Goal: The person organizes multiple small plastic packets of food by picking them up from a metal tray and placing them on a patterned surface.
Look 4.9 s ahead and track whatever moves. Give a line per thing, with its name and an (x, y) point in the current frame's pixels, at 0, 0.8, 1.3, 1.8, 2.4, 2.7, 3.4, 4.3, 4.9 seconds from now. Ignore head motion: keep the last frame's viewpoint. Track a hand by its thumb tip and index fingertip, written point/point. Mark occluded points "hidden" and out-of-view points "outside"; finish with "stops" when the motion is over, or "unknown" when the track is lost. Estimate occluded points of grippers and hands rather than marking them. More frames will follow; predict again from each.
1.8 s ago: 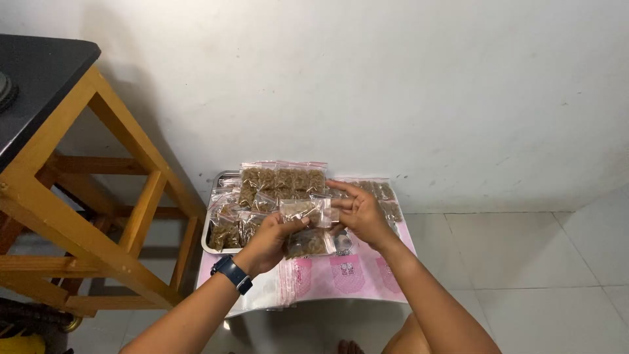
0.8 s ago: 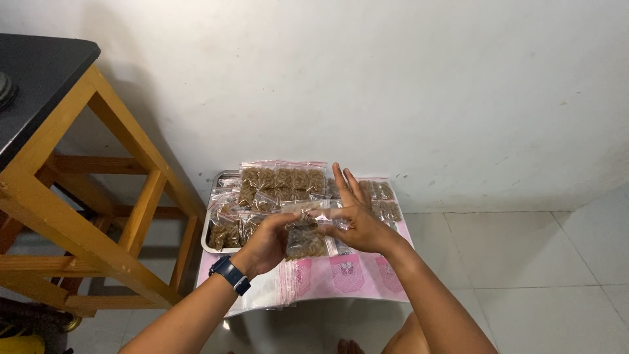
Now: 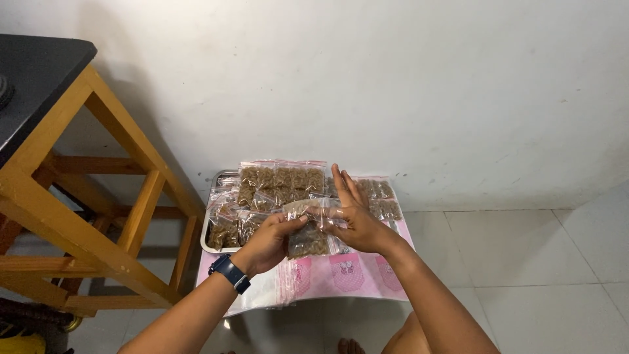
clear zip bag with small brown food packets: (310, 228) (309, 228) (308, 228) (310, 227) (310, 221) (310, 220) (308, 218) (314, 213) (325, 223)
left hand: (304, 220)/(304, 229) (302, 213)/(307, 201) (294, 202)/(304, 209) (304, 214)/(307, 217) (301, 215)/(305, 208) (301, 213)/(307, 212) (296, 212)/(299, 216) (303, 211)/(298, 219) (303, 215)/(307, 225)
right hand: (318, 227)/(309, 212) (324, 226)/(308, 215) (318, 228)/(308, 223) (317, 226)/(314, 221) (323, 218)/(330, 206) (318, 218)/(326, 202) (316, 211)/(324, 207) (330, 199)/(341, 190) (331, 210)/(339, 184)

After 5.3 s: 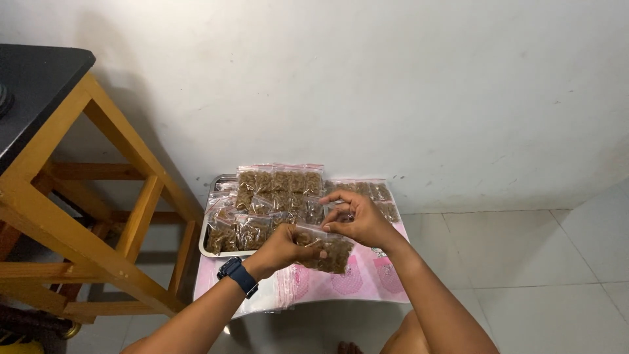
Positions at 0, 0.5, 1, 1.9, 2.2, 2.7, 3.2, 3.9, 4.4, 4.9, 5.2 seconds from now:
clear zip bag with small brown food packets: (322, 244) (307, 212) (308, 209) (316, 201) (314, 202) (315, 201) (318, 199) (314, 200) (314, 206) (315, 211) (314, 211)
left hand: (324, 241)/(324, 234) (315, 230)/(314, 222) (310, 223)/(307, 213) (315, 224)/(307, 206) (315, 222)/(308, 208) (317, 223)/(308, 208) (313, 219)/(309, 207) (310, 214)/(307, 206) (311, 212)/(306, 210) (316, 217)/(310, 212) (315, 218)/(308, 210)
right hand: (325, 227)/(327, 201) (321, 227)/(323, 206) (316, 228)/(320, 212) (320, 215)/(327, 204) (322, 217)/(328, 204) (323, 214)/(328, 200) (325, 213)/(330, 199) (321, 217)/(325, 202) (324, 206)/(325, 197) (327, 204)/(328, 188) (334, 204)/(351, 154)

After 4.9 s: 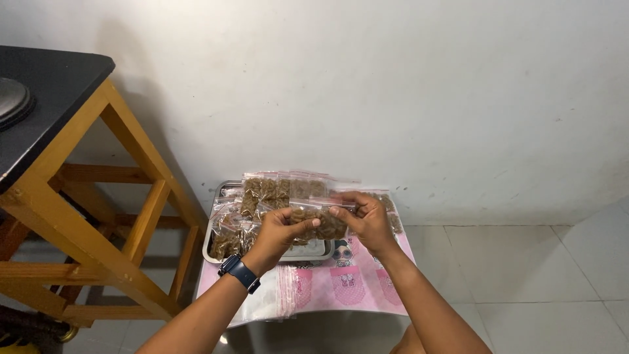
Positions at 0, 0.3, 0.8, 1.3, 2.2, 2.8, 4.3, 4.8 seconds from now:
clear zip bag with small brown food packets: (318, 217) (317, 218) (320, 223) (320, 223) (319, 227) (302, 211) (313, 218) (312, 218)
left hand: (320, 224)/(313, 219) (318, 224)/(311, 217) (319, 232)/(313, 225) (320, 232)/(314, 226) (320, 238)/(320, 228) (304, 219)/(298, 212) (309, 231)/(305, 223) (306, 230)/(303, 222)
right hand: (330, 211)/(332, 195) (338, 211)/(356, 162) (330, 227)/(329, 208) (331, 223)/(330, 212) (331, 217)/(333, 213) (359, 215)/(361, 218) (367, 204)/(365, 211) (383, 200)/(381, 204)

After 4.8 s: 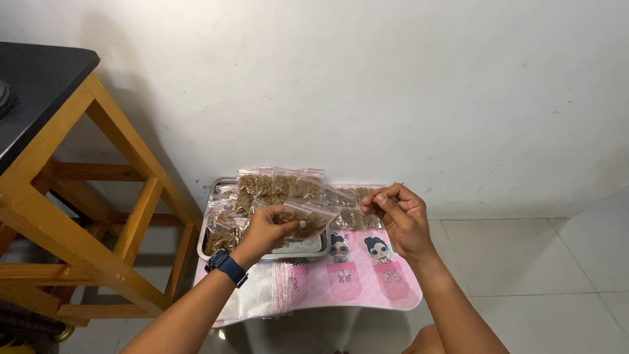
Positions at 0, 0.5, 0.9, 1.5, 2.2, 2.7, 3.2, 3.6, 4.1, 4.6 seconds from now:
clear zip bag with small brown food packets: (309, 215) (298, 212) (294, 207) (295, 204) (310, 218) (315, 220) (315, 218) (316, 217) (314, 218) (316, 225)
left hand: (303, 228)/(300, 220) (296, 221)/(293, 212) (293, 216)/(289, 208) (288, 213)/(287, 209) (311, 225)/(305, 221) (311, 225)/(307, 220) (312, 223)/(307, 217) (311, 223)/(308, 217) (313, 222)/(307, 219) (311, 220)/(306, 213)
right hand: (379, 197)/(378, 201) (391, 201)/(390, 207) (333, 267)/(336, 271) (331, 320)/(318, 326) (328, 216)/(337, 190) (322, 227)/(326, 207) (319, 231)/(326, 204) (317, 230)/(325, 205) (325, 216)/(330, 206) (327, 218)/(331, 209)

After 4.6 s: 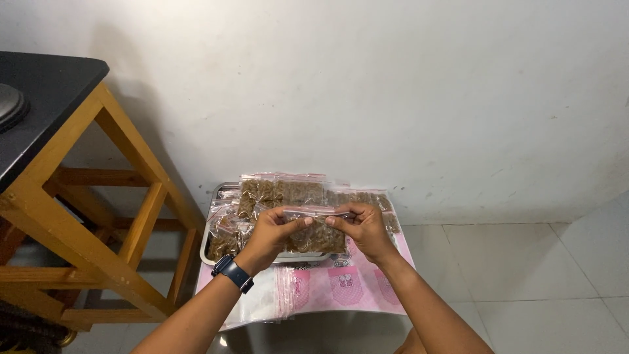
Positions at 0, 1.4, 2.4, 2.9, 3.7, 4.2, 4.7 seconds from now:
left hand: (311, 223)/(306, 217) (297, 210)/(303, 201) (285, 211)/(296, 197) (277, 192)/(308, 209) (309, 228)/(306, 230) (308, 232)/(307, 226) (306, 227)/(301, 215)
right hand: (327, 222)/(331, 213) (349, 211)/(339, 202) (354, 212)/(345, 200) (355, 215)/(342, 210) (354, 215)/(344, 214) (342, 214)/(350, 216) (343, 212)/(353, 183)

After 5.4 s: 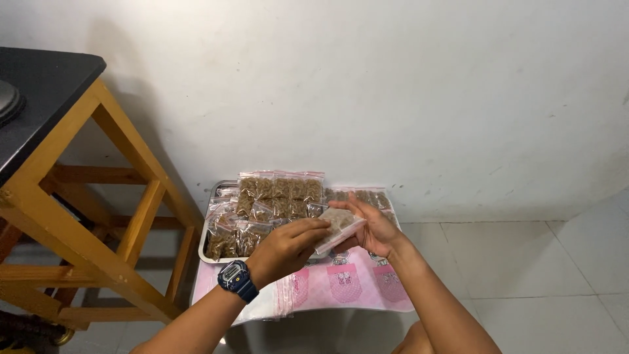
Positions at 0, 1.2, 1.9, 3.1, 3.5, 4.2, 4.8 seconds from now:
clear zip bag with small brown food packets: (336, 229) (328, 218) (317, 223) stops
left hand: (314, 236)/(329, 231) (303, 202)/(309, 211) (314, 228)/(307, 220) (313, 233)/(307, 211) (309, 230)/(303, 209) stops
right hand: (353, 191)/(331, 203) (339, 210)/(341, 191) (329, 219)/(329, 200) (323, 229)/(324, 203) (323, 232)/(324, 204) (326, 235)/(327, 203) (323, 238)/(322, 208)

